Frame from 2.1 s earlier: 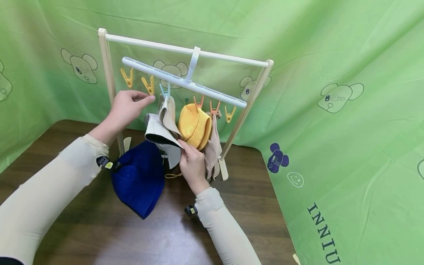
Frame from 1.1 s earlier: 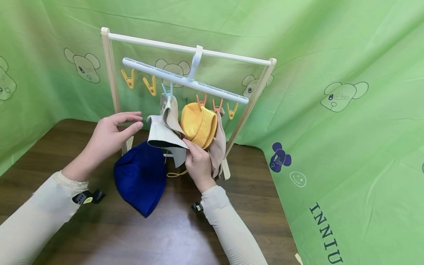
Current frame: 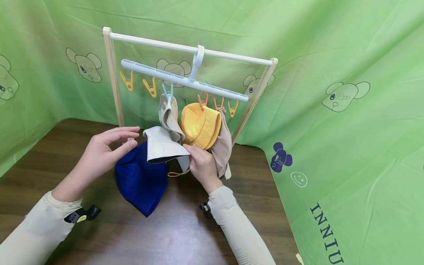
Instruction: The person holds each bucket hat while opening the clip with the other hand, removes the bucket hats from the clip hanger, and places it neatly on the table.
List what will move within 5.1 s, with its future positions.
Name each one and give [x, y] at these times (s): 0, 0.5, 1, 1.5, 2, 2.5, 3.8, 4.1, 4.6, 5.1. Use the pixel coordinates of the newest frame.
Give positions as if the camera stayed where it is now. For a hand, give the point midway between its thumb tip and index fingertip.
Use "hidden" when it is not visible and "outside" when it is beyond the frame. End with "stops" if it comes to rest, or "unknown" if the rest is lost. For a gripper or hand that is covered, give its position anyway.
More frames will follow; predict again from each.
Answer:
white bucket hat with black lining: [165, 146] [163, 155] [160, 163] [160, 171] [161, 175] [162, 180] [164, 189] [164, 190] [164, 194] [164, 194]
left hand: [150, 139] [151, 145] [153, 149] [154, 153] [155, 154] [154, 153] [151, 155] stops
right hand: [199, 147] [197, 152] [196, 158] [196, 163] [196, 168] [195, 174] [191, 190] [190, 193] [193, 198] [192, 196]

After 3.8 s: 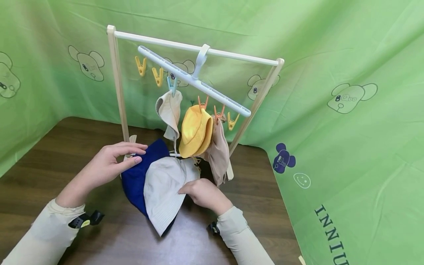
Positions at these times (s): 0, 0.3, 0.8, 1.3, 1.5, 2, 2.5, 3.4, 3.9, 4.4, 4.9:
left hand: [154, 156] [155, 158] [155, 159] [155, 159] [155, 158] [158, 156] [162, 148] [165, 123] [165, 101] [168, 92] [169, 86]
right hand: [194, 191] [193, 194] [195, 199] [194, 198] [193, 197] [187, 190] [184, 183] [182, 167] [178, 160] [179, 152] [186, 143]

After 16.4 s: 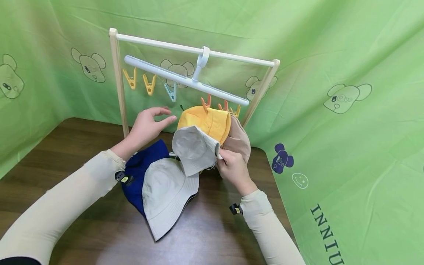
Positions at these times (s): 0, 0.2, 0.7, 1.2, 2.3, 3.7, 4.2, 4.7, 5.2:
light grey bucket hat with cord: [195, 149] [196, 149] [197, 150] [197, 151] [199, 169] [192, 185] [192, 186] [192, 190] [192, 193]
left hand: [186, 116] [184, 119] [178, 131] [168, 140] [164, 146] [158, 143] [162, 147] stops
right hand: [229, 156] [229, 155] [230, 154] [230, 156] [222, 170] [220, 183] [218, 188] [219, 193] [218, 198]

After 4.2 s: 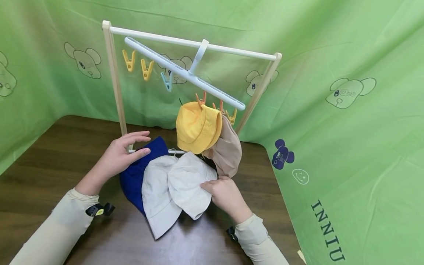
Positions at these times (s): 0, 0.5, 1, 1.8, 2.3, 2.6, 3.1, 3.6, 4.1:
light grey bucket hat with cord: [191, 185] [192, 188] [192, 191] [193, 196] stops
left hand: [161, 145] [162, 147] [163, 147] [164, 148] [171, 152] [175, 153] [177, 140] [184, 133] [193, 125]
right hand: [218, 186] [219, 191] [218, 196] [214, 186] [211, 178] [211, 172] [215, 162] [219, 154] [221, 152]

